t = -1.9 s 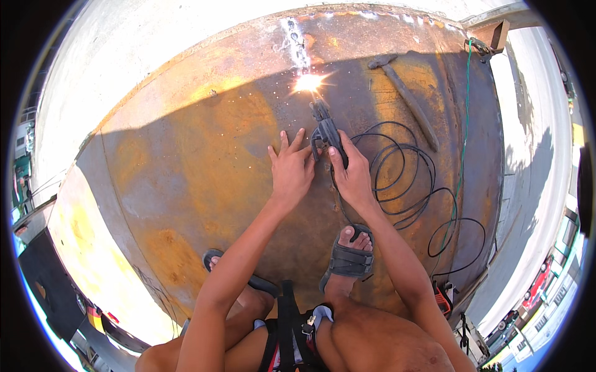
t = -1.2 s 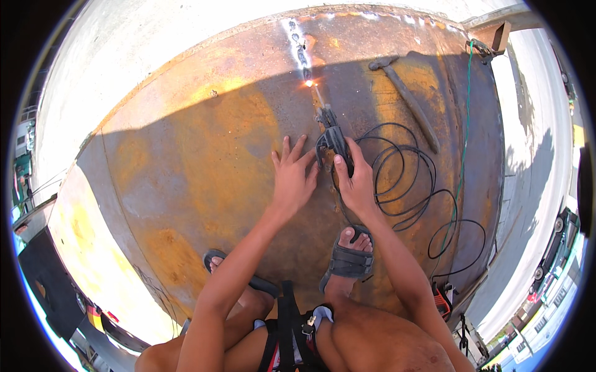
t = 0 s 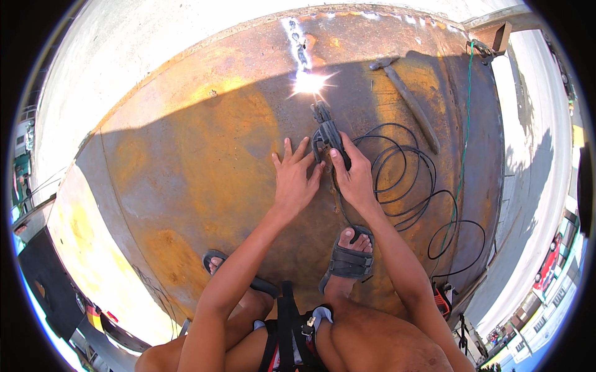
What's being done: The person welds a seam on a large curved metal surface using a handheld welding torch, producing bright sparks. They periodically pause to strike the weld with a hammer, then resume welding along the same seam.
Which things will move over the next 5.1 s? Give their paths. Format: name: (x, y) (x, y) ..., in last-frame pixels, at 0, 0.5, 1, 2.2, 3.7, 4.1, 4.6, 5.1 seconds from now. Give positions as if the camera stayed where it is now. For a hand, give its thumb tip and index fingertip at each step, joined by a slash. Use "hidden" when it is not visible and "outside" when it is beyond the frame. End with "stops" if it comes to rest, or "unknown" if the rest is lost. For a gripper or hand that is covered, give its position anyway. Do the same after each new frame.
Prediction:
black welding electrode holder: (328, 131) (328, 131) (328, 141) (299, 180) (300, 176) (302, 177) (329, 154) (328, 116)
wooden-handled hammer: (407, 97) (407, 97) (407, 97) (398, 72) (344, 97) (355, 90) (404, 105) (400, 105)
left hand: (321, 165)/(316, 153) (321, 164)/(315, 155) (323, 168)/(317, 155) (291, 196)/(296, 190) (293, 198)/(298, 190) (295, 195)/(299, 188) (314, 169)/(315, 164) (322, 151)/(314, 129)
right hand: (334, 150)/(340, 132) (335, 149)/(341, 131) (334, 159)/(337, 143) (392, 128)/(378, 122) (350, 118)/(370, 127) (355, 102)/(373, 113) (408, 120)/(421, 113) (331, 137)/(336, 123)

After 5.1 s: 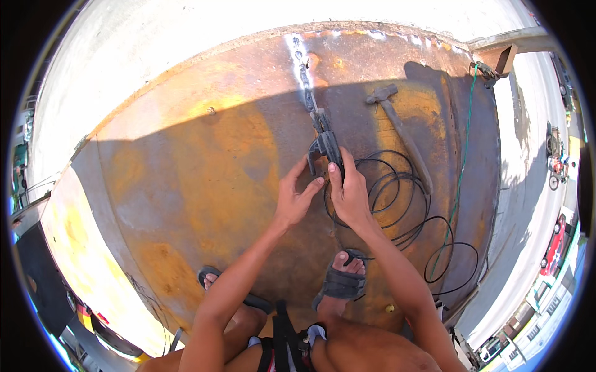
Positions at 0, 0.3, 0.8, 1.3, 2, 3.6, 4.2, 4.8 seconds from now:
black welding electrode holder: (328, 141) (328, 142) (328, 142) (329, 143) (328, 143) (326, 147) (329, 144) (333, 161)
left hand: (320, 177)/(313, 153) (323, 183)/(313, 150) (324, 185)/(314, 151) (325, 187)/(315, 152) (324, 187)/(315, 151) (329, 184)/(315, 157) (331, 181)/(320, 151) (332, 199)/(318, 171)

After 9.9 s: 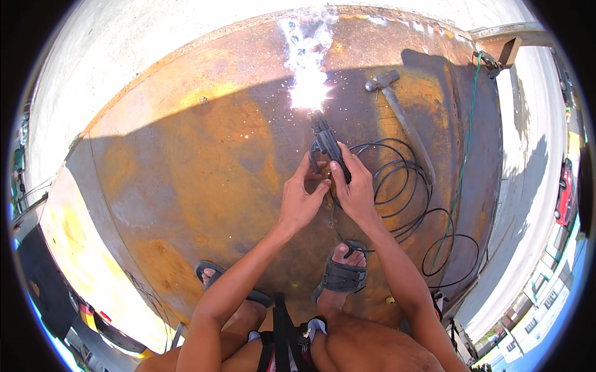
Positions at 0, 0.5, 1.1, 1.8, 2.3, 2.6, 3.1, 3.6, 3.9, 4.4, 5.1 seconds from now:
black welding electrode holder: (326, 140) (329, 155) (328, 144) (327, 142) (327, 142) (326, 141) (327, 142) (327, 142) (331, 153) (330, 144) (327, 143)
left hand: (328, 181)/(315, 149) (331, 197)/(308, 166) (330, 187)/(305, 158) (328, 183)/(309, 156) (328, 182)/(312, 157) (328, 182)/(312, 156) (327, 183)/(311, 156) (327, 181)/(309, 152) (333, 196)/(313, 167) (334, 187)/(310, 159) (330, 186)/(309, 158)
right hand: (334, 163)/(339, 142) (336, 176)/(342, 156) (335, 165)/(340, 146) (334, 163)/(340, 143) (335, 164)/(340, 144) (334, 164)/(339, 145) (335, 164)/(340, 144) (335, 164)/(341, 145) (340, 174)/(345, 154) (338, 165)/(343, 146) (336, 164)/(342, 145)

